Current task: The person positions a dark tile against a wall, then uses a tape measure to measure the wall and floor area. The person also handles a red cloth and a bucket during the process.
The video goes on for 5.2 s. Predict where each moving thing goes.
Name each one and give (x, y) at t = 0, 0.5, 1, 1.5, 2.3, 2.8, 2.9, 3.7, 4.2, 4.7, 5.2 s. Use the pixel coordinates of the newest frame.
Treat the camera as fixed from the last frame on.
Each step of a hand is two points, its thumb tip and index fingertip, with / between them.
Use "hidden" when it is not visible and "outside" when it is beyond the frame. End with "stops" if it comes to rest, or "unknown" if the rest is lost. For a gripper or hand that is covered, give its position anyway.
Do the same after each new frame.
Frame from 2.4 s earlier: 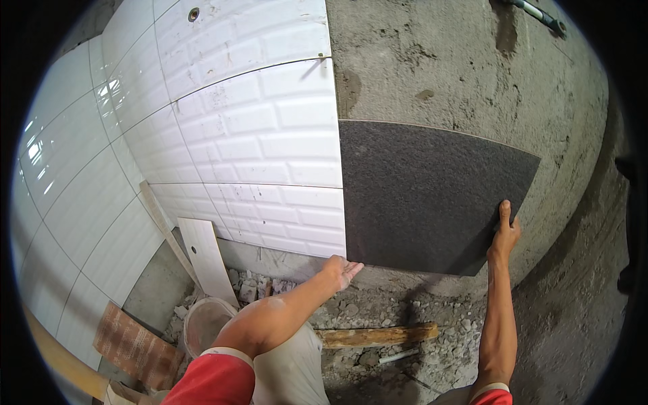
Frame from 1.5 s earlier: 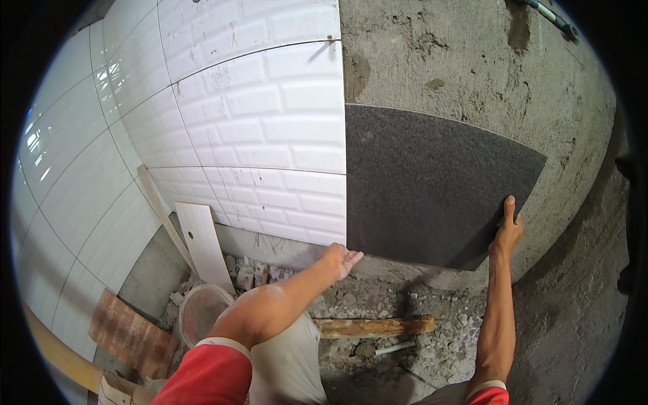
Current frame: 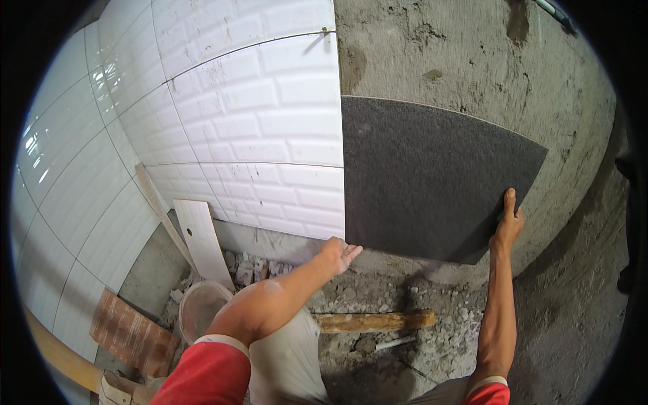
dark grey square tile: (435, 177) (434, 178) (432, 181) (430, 180) (418, 186) (425, 179) (429, 176) (436, 176) (438, 177) stops
left hand: (346, 245)/(347, 243) (347, 245)/(349, 242) (347, 245)/(351, 241) (343, 243)/(351, 244) (337, 247)/(341, 245) (339, 244)/(342, 243) (340, 243)/(343, 242) (345, 245)/(346, 243) (348, 241)/(352, 238) (358, 236)/(362, 236) (356, 238)/(362, 238)
right hand: (511, 192)/(507, 196) (506, 191)/(505, 197) (506, 191)/(506, 196) (505, 191)/(504, 196) (499, 199)/(500, 198) (502, 193)/(498, 197) (503, 192)/(499, 197) (511, 189)/(507, 195) (515, 189)/(510, 195) (517, 182)/(515, 194) (514, 183)/(521, 194)

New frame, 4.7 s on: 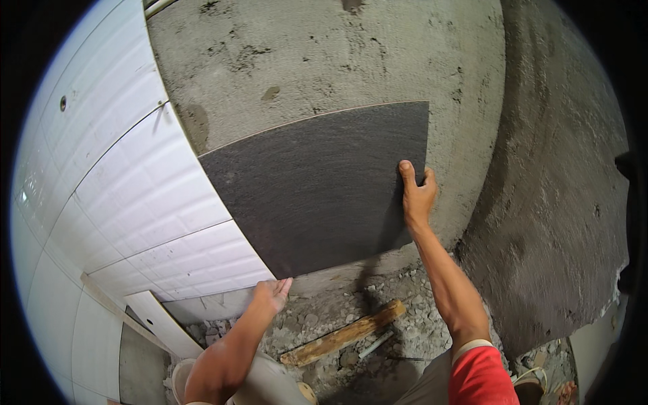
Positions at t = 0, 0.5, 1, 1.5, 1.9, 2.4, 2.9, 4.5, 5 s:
dark grey square tile: (324, 187) (322, 190) (318, 196) (310, 199) (308, 196) (311, 197) (310, 195) (314, 197) (321, 191)
left hand: (276, 280)/(281, 278) (276, 283)/(283, 280) (272, 284)/(278, 283) (265, 289)/(271, 286) (266, 284)/(269, 282) (267, 286)/(269, 285) (267, 287)/(268, 285) (264, 287)/(266, 285) (272, 278)/(278, 276)
right hand: (403, 163)/(411, 172) (400, 167)/(419, 169) (388, 175)/(414, 174) (384, 178)/(408, 183) (381, 177)/(410, 176) (382, 177)/(411, 177) (384, 176)/(413, 177) (390, 175)/(418, 176) (397, 165)/(421, 170)

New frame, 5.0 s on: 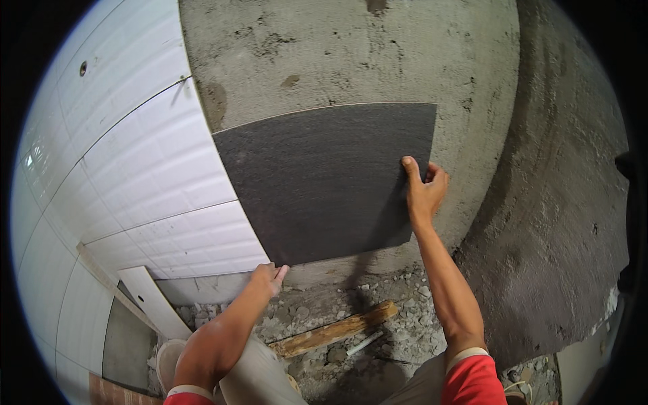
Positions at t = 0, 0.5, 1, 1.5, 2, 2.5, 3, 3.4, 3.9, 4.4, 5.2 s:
dark grey square tile: (329, 180) (324, 181) (327, 185) (322, 185) (323, 186) (321, 188) (321, 190) (317, 189) (320, 195) (313, 187) (320, 185)
left hand: (271, 263)/(277, 261) (268, 264)/(273, 262) (266, 267)/(269, 266) (263, 271)/(266, 268) (265, 266)/(271, 263) (265, 266)/(267, 265) (264, 270)/(267, 269) (264, 272)/(263, 269) (263, 279)/(264, 279) (259, 271)/(264, 270) (262, 274)/(265, 270)
right hand: (406, 160)/(427, 169) (401, 159)/(422, 168) (400, 166)/(424, 173) (398, 169)/(424, 176) (397, 170)/(422, 175) (394, 166)/(416, 174) (395, 171)/(420, 176) (392, 178)/(423, 180) (402, 186)/(434, 187) (387, 177)/(417, 180) (394, 174)/(422, 179)

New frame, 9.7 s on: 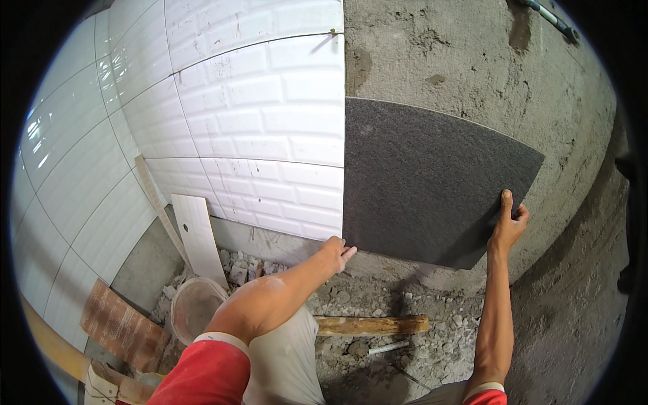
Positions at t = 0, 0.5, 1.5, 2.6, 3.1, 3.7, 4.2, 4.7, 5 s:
dark grey square tile: (433, 182) (435, 184) (436, 185) (433, 192) (470, 208) (602, 215) hidden hidden hidden
right hand: (506, 193)/(512, 203) (508, 195)/(513, 206) (509, 195)/(517, 204) (510, 199)/(520, 210) (563, 220)/(562, 223) unknown

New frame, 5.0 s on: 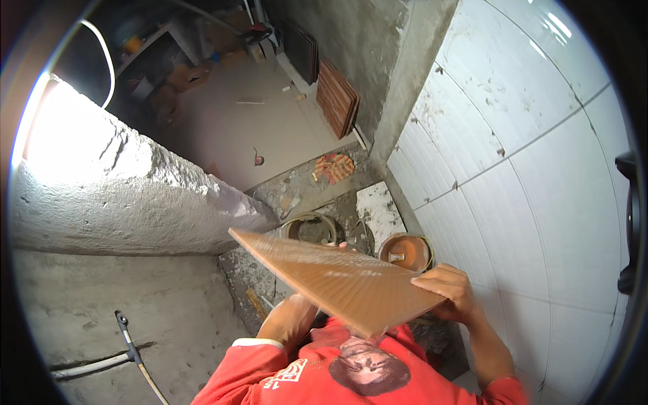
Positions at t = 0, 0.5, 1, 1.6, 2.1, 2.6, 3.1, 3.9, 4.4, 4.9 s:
dark grey square tile: (339, 281) (365, 105) (307, 53) (274, 37) (271, 43) (268, 40) (263, 48) hidden hidden hidden
red tape measure: (259, 160) (259, 160) (259, 160) (259, 160) (259, 160) (259, 160) (259, 160) (259, 160) (262, 180) (259, 143)
left hand: (320, 251)/(335, 246) (311, 162)/(307, 166) (265, 141)/(270, 146) (253, 98)/(257, 104) (247, 75)/(250, 84) (251, 73)/(254, 80) (251, 81)/(251, 90) (247, 115)/(247, 136) (250, 135)/(257, 151) (239, 119)/(243, 134)
right hand: (422, 297)/(415, 280) (395, 124)/(403, 129) (314, 49)/(323, 55) (277, 34)/(282, 36) (270, 39)/(276, 41) (269, 36)/(273, 35) (270, 44)/(269, 39) (238, 104)/(228, 109) (250, 172)/(242, 175) (237, 136)/(231, 146)

